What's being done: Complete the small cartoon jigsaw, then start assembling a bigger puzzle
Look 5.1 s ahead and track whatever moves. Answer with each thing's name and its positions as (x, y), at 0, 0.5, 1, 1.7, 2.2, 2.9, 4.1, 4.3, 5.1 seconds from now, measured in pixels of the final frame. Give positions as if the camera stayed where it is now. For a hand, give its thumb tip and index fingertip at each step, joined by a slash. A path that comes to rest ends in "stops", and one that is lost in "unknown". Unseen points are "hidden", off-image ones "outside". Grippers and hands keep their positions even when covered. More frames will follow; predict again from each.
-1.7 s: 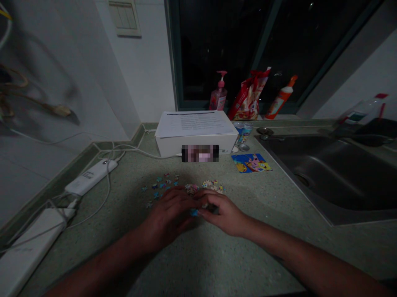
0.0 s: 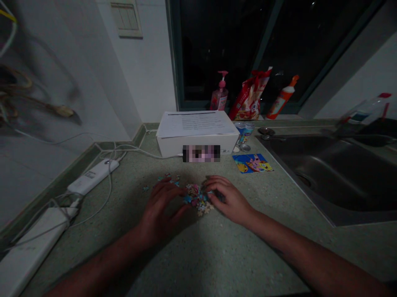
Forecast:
blue jigsaw piece: (188, 199) (179, 190) (179, 192) hidden hidden hidden (177, 184) (177, 184) hidden
left hand: (186, 201)/(186, 195) (176, 191)/(179, 186) (177, 192)/(180, 190) (186, 202)/(192, 202) (191, 210)/(200, 205) (193, 213)/(201, 211) (194, 216)/(203, 213) (194, 214)/(203, 212) (191, 211)/(200, 209)
right hand: (209, 194)/(205, 193) (214, 187)/(210, 186) (214, 188)/(210, 187) (213, 189)/(208, 187) (211, 192)/(205, 190) (210, 199)/(204, 198) (220, 189)/(211, 188) (217, 192)/(207, 189) (229, 185)/(221, 183)

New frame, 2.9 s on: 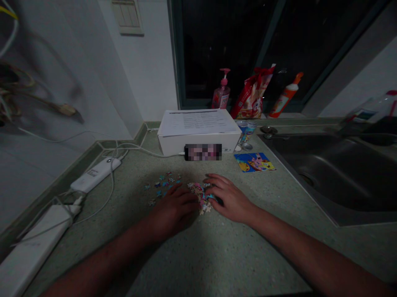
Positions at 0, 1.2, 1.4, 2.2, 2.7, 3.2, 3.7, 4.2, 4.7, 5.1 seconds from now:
pale jigsaw piece: hidden hidden hidden hidden (221, 183) (221, 181) (229, 173) hidden hidden hidden
right hand: (211, 198)/(205, 197) (221, 188)/(212, 186) (218, 191)/(208, 188) (230, 184)/(222, 182) (224, 187)/(218, 185) (224, 184)/(222, 186) (232, 176)/(229, 175) (229, 187)/(223, 186) (233, 187)/(224, 184) (229, 192)/(217, 188)

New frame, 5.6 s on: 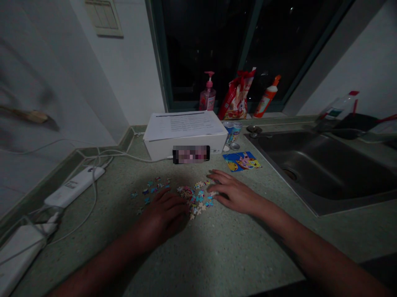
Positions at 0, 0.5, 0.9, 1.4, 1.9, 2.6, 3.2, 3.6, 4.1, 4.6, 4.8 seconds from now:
right hand: (216, 195)/(208, 193) (218, 195)/(213, 193) (221, 190)/(219, 193) (220, 196)/(220, 193) (206, 187)/(200, 180) (209, 176)/(205, 174) (200, 188)/(196, 185) (201, 189)/(196, 182) (215, 187)/(206, 192) stops

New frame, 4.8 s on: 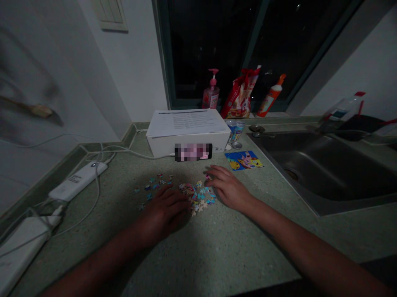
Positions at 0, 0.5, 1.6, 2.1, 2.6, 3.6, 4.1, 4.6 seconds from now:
right hand: (216, 185)/(206, 187) (212, 190)/(198, 191) (206, 184)/(198, 183) (203, 187)/(200, 185) (203, 186)/(200, 183) (206, 185)/(204, 185) (209, 186)/(206, 187) (203, 197)/(199, 197)

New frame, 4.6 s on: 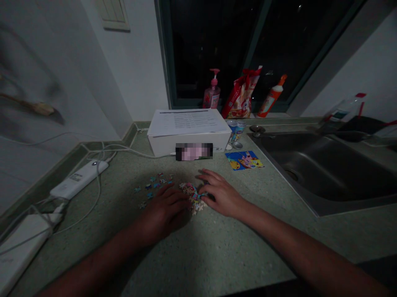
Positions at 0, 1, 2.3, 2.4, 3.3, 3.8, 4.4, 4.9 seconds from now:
light blue jigsaw piece: (202, 196) (204, 194) (192, 211) (191, 211) (165, 194) hidden hidden hidden
left hand: (184, 208)/(192, 207) (184, 210)/(192, 207) (188, 215)/(194, 211) (188, 214)/(193, 214) (159, 198)/(164, 199) (158, 204)/(162, 207) (171, 202)/(175, 202) (173, 202)/(176, 202)
right hand: (203, 196)/(199, 196) (205, 196)/(203, 195) (191, 216)/(194, 213) (191, 216)/(195, 214) (206, 193)/(202, 195) (208, 199)/(203, 200) (206, 206)/(198, 202) (206, 205)/(202, 204)

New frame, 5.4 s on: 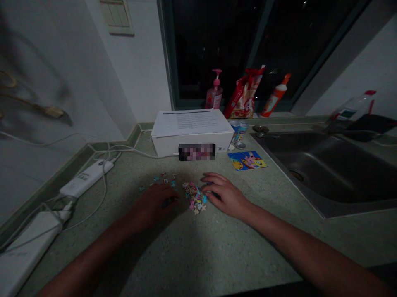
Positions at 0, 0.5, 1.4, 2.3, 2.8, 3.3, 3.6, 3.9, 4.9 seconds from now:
blue and yellow jigsaw piece: hidden hidden (204, 203) (209, 204) (212, 207) (212, 204) hidden hidden hidden
left hand: (175, 201)/(179, 202) (175, 198)/(178, 199) (172, 192)/(176, 192) (173, 192)/(177, 193) (172, 192)/(176, 192) (173, 193)/(177, 193) (173, 193)/(177, 193) (176, 196)/(180, 196) (184, 205)/(187, 207)
right hand: (208, 193)/(202, 194) (209, 201)/(201, 199) (209, 206)/(205, 201) (213, 202)/(212, 203) (214, 212)/(213, 206) (211, 210)/(204, 190) (211, 200)/(205, 189) (197, 215)/(198, 203) (196, 212)/(194, 206)

